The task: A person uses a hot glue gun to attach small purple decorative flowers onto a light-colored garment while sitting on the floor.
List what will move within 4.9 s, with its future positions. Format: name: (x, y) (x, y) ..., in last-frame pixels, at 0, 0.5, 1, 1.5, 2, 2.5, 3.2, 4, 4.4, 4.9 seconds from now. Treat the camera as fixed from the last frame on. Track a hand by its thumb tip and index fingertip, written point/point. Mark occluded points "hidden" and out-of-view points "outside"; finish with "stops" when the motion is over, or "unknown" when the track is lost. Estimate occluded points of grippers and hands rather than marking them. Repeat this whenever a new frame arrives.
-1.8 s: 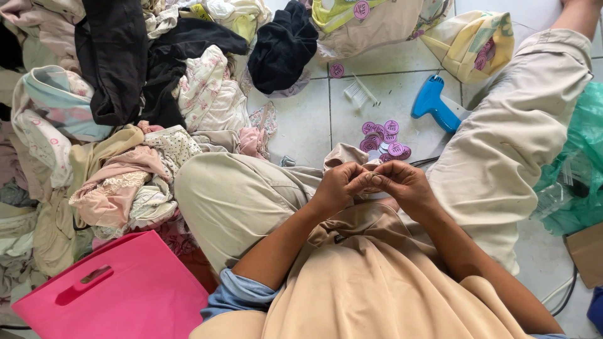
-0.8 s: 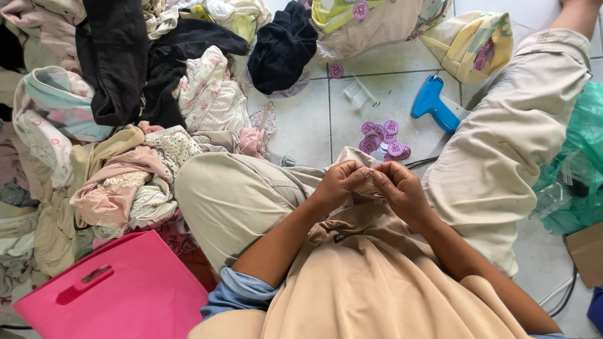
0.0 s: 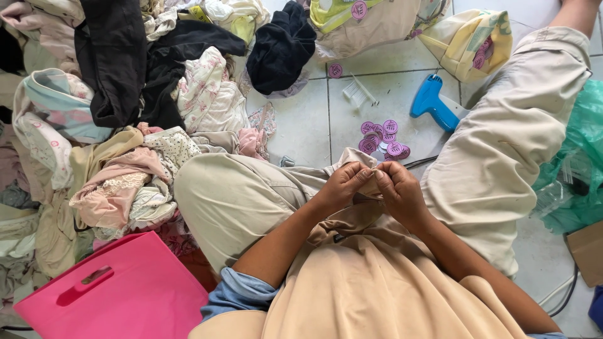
small beige garment: (366, 171) (368, 173) (368, 173) (367, 173) (366, 173) (367, 174) (363, 176) (356, 160) (348, 151) (346, 150)
left hand: (369, 170)/(374, 182) (374, 175)/(371, 169) (371, 174)/(368, 172) (366, 171)/(365, 171) (363, 165)/(374, 165) (367, 170)/(370, 170) (366, 172)/(367, 172) (360, 143)/(362, 143) (349, 155)/(352, 153) (355, 152)/(362, 152)
right hand: (379, 172)/(374, 175) (382, 170)/(375, 173) (378, 173)/(373, 175) (377, 174)/(373, 174) (378, 168)/(374, 169) (376, 168)/(373, 169) (371, 171)/(372, 167) (360, 142)/(363, 140) (353, 156)/(355, 152) (353, 152)/(349, 151)

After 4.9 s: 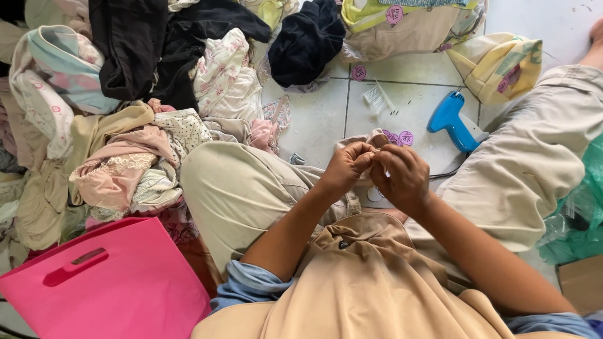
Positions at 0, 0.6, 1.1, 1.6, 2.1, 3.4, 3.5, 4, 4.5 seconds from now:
right hand: (378, 156)/(374, 155) (381, 153)/(381, 150) (384, 155)/(381, 155) (382, 159)/(384, 158) (388, 158)/(384, 163) (378, 157)/(379, 154) stops

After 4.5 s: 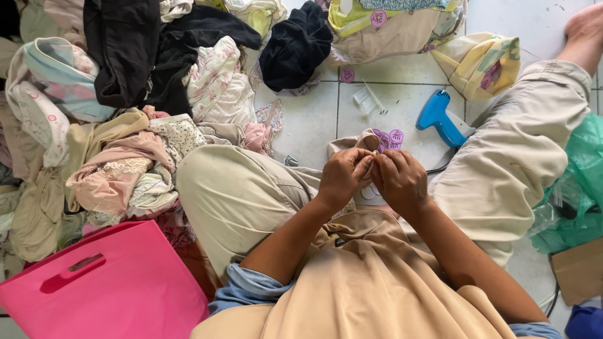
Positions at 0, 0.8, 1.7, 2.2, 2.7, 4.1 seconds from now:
blue tagging gun: (441, 116) (441, 116) (441, 116) (441, 116) (441, 116) (427, 179)
small beige garment: (363, 150) (363, 151) (369, 157) (376, 152) (378, 156) (379, 168)
left hand: (371, 157)/(372, 158) (372, 162)/(376, 164) (357, 146)/(356, 144) (372, 154)/(377, 157) (366, 157)/(370, 155) (366, 157)/(369, 153)
right hand: (370, 156)/(374, 156) (378, 160)/(377, 157) (378, 161)/(376, 160) (374, 162)/(375, 156) (370, 173)/(379, 155) (408, 189)/(405, 185)

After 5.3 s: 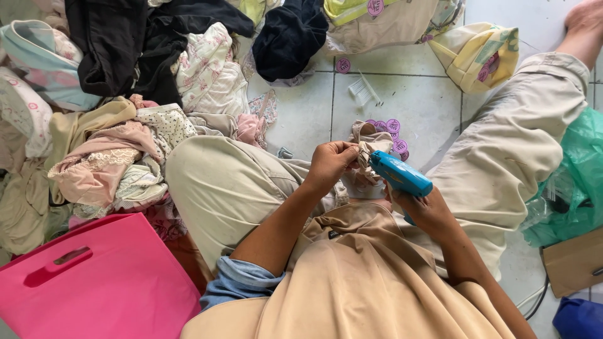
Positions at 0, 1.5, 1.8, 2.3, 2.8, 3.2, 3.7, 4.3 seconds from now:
blue tagging gun: (401, 179) (386, 176) (384, 172) (386, 175) (385, 174) (381, 173) (385, 176) (426, 126)
right hand: (391, 192)/(389, 195) (374, 189)/(377, 197) (375, 187)/(377, 193) (371, 176)/(373, 169) (381, 172)/(370, 169) (370, 190)/(376, 190) (376, 190)/(385, 200) (410, 141)/(425, 138)

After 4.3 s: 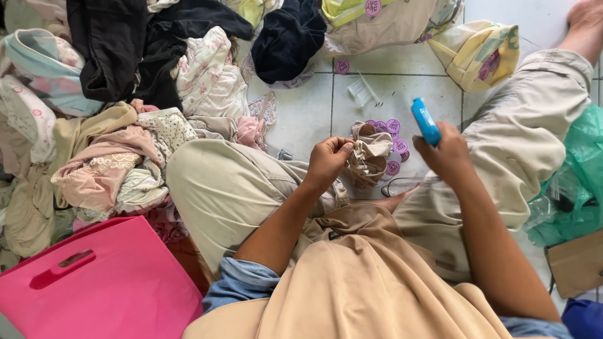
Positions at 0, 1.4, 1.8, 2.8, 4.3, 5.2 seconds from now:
blue tagging gun: (427, 125) (423, 93) stops
small beige garment: (368, 154) (367, 145) (365, 146) (366, 141) stops
left hand: (351, 145)/(356, 145) (358, 141)/(358, 124) (359, 143)/(358, 125) (364, 151)/(364, 144) (373, 152)/(369, 149) (375, 160)/(375, 154)
right hand: (411, 140)/(426, 137) (373, 149)/(365, 149) (371, 148)/(367, 151) (366, 146)/(368, 142) (378, 147)/(378, 143) (386, 149)/(385, 145)

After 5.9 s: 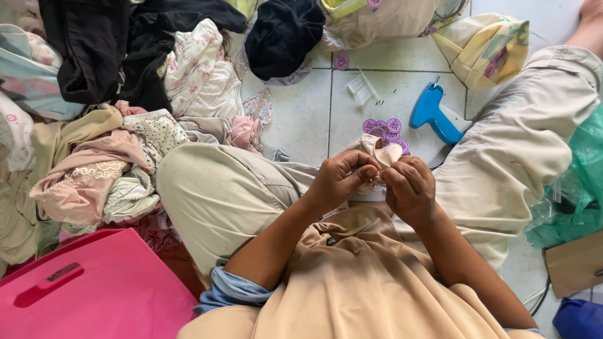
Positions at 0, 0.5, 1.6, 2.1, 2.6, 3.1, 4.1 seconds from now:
small beige garment: (376, 161) (377, 161) (372, 169) (372, 173) (378, 166) (380, 170) (384, 169)
left hand: (374, 168)/(377, 170) (375, 174)/(380, 176) (372, 169)/(369, 176) (366, 161)/(365, 165) (387, 187)/(381, 175) (387, 183)/(379, 185) (385, 179)/(384, 179)
right hand: (385, 172)/(379, 170) (384, 174)/(378, 173) (375, 185)/(374, 179) (385, 183)/(382, 180) (386, 180)/(388, 177) (388, 177)/(392, 177) (392, 179)/(389, 182)

